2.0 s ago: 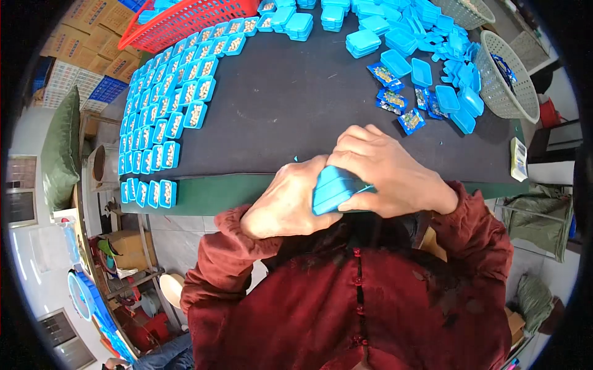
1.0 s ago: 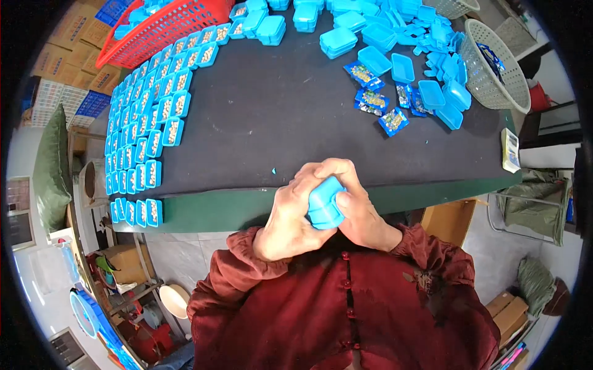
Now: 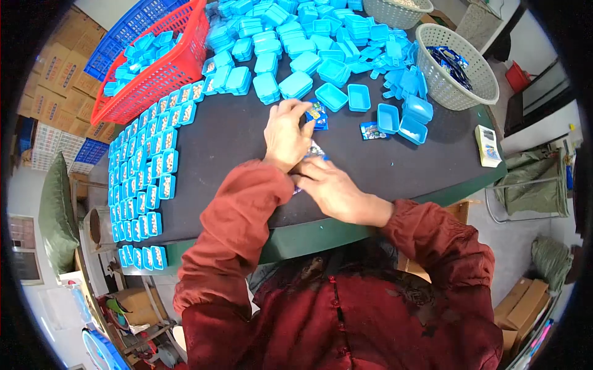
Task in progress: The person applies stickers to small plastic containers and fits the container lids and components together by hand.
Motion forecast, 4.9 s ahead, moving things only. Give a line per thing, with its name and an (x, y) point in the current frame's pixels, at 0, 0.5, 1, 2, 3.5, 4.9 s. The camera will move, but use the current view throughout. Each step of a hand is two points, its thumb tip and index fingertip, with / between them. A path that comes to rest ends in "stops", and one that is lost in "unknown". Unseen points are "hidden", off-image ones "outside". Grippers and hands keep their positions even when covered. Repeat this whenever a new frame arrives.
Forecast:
blue plastic tray: (331, 96) (324, 104) (302, 124) (259, 209) (276, 206) (255, 204)
blue printed packet: (297, 188) (302, 184) (302, 184) (261, 196) (288, 198) (266, 198)
blue printed packet: (317, 116) (299, 145) stops
left hand: (307, 123)/(310, 106) (315, 120)/(310, 112) (281, 142)/(290, 127) (254, 202)/(252, 192) (176, 192)/(168, 186) (261, 219)/(244, 190)
right hand: (306, 192)/(295, 177) (351, 154)/(349, 150) (319, 136)/(309, 126) (276, 204)/(260, 183) (287, 219)/(280, 212) (265, 215)/(258, 209)

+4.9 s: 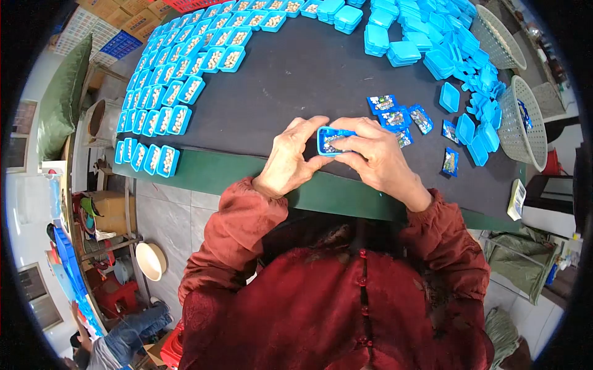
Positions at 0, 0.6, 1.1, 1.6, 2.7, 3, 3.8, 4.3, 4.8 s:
blue plastic tray: (334, 142) (333, 141) (335, 142) (335, 143) (346, 134) (345, 136) (342, 131) stops
blue printed packet: (334, 142) (334, 141) (336, 142) (338, 142) (341, 137) (339, 138) (339, 131) stops
left hand: (326, 160)/(326, 121) (326, 158)/(325, 121) (329, 161)/(330, 125) (332, 160)/(334, 124) (334, 158)/(340, 128) (332, 157)/(338, 127) (324, 147)/(337, 123) (328, 147)/(338, 120) (334, 149)/(339, 120)
right hand: (340, 157)/(336, 148) (338, 157)/(334, 146) (339, 156)/(338, 144) (339, 156)/(337, 145) (364, 167)/(361, 154) (369, 159)/(364, 151) (349, 145)/(358, 116) (485, 110)/(483, 93) (439, 104)/(432, 90)

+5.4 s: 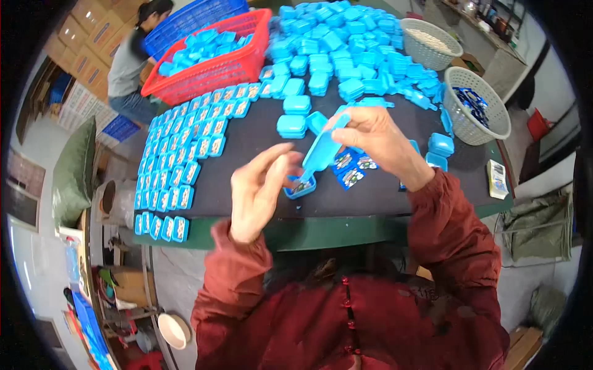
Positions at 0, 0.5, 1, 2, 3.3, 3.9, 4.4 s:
blue lid with two tabs: (323, 150) (277, 170) (299, 179) (301, 180) (299, 179) (302, 178) (303, 181)
left hand: (290, 164)/(289, 147) (277, 191)/(277, 170) (297, 196)/(297, 174) (292, 195)/(296, 175) stops
right hand: (332, 130)/(330, 135) (301, 183)/(291, 147) (312, 193)/(311, 150) (313, 186)/(303, 161) (311, 194)/(304, 167) (309, 188)/(301, 158) (311, 189)/(305, 164)

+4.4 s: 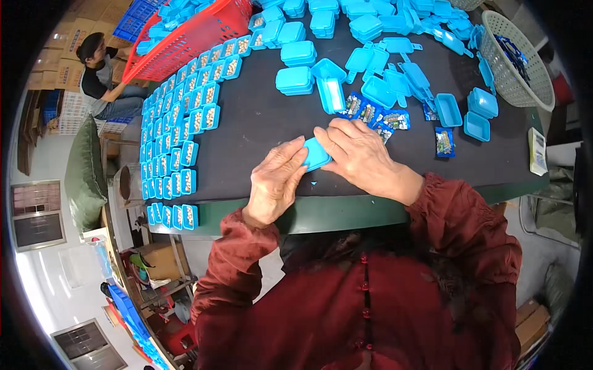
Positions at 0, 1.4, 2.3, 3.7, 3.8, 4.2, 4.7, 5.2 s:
blue plastic tray: (318, 160) (315, 166) (318, 151) (322, 151) (322, 152) (322, 149) (310, 164) (309, 163)
blue lid with two tabs: (315, 154) (314, 160) (326, 160) (332, 160) (332, 160) (329, 152) (308, 156) (307, 155)
left hand: (305, 169)/(308, 152) (306, 161)/(299, 153) (322, 174)/(317, 145) (333, 170)/(305, 137) (331, 171)/(306, 136) (330, 167)/(312, 138) (303, 157)/(284, 140) outside
right hand: (326, 161)/(316, 132) (327, 172)/(309, 140) (332, 168)/(318, 120) (341, 142)/(312, 122) (341, 143)/(314, 123) (337, 147)/(318, 126) (322, 171)/(303, 129) (318, 170)/(307, 130)

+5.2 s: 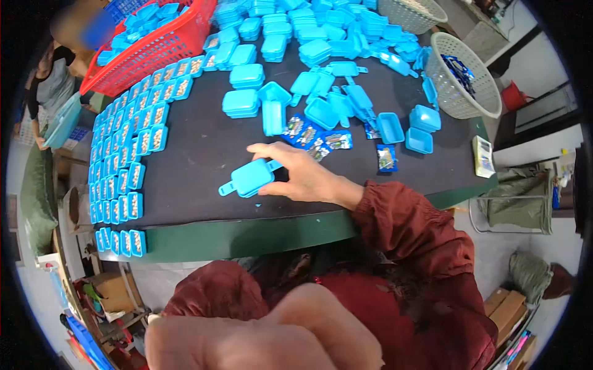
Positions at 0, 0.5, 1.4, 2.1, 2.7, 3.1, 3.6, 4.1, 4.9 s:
blue plastic tray: (254, 185) (255, 184) (255, 184) (256, 184) (263, 177) (257, 174) (258, 174) (261, 178) (260, 181)
blue lid with two tabs: (251, 177) (252, 177) (253, 176) (253, 177) (243, 175) (199, 195) (202, 195) (251, 170) (259, 173)
left hand: outside outside outside (241, 306)/(231, 285) (243, 190)/(238, 167) (184, 208)/(181, 196) (192, 204)/(198, 188) (243, 188)/(245, 162) (251, 191)/(257, 167)
right hand: (263, 192)/(251, 152) (264, 190)/(251, 147) (264, 191)/(249, 148) (267, 190)/(252, 145) (268, 189)/(255, 137) (272, 187)/(254, 142) (274, 189)/(253, 150) (273, 189)/(258, 131) (274, 187)/(260, 129)

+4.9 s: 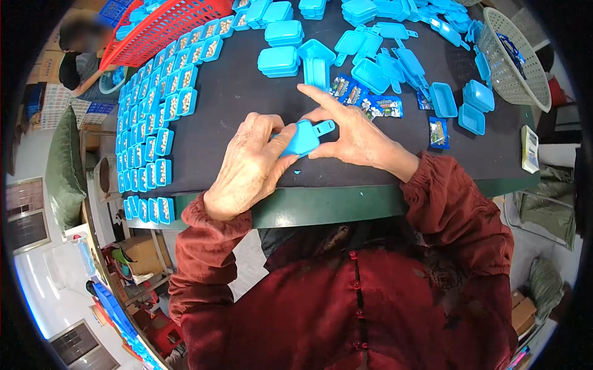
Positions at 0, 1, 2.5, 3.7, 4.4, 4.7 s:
blue plastic tray: (300, 146) (299, 151) (295, 168) (327, 200) (348, 214) (361, 218)
blue tray of white beads: hidden hidden (286, 153) (320, 187) (345, 200) (360, 204)
blue lid with two tabs: (299, 138) (298, 143) (305, 176) (333, 209) (351, 227) (363, 229)
left hand: (289, 157)/(297, 131) (290, 152)/(289, 129) (302, 192)/(290, 156) (345, 213)/(331, 171) (357, 209)/(351, 183) (363, 211)/(358, 179)
right hand: (315, 154)/(301, 89) (312, 149)/(292, 113) (323, 192)/(293, 142) (312, 224)/(311, 177) (367, 211)/(333, 176) (370, 200)/(339, 163)

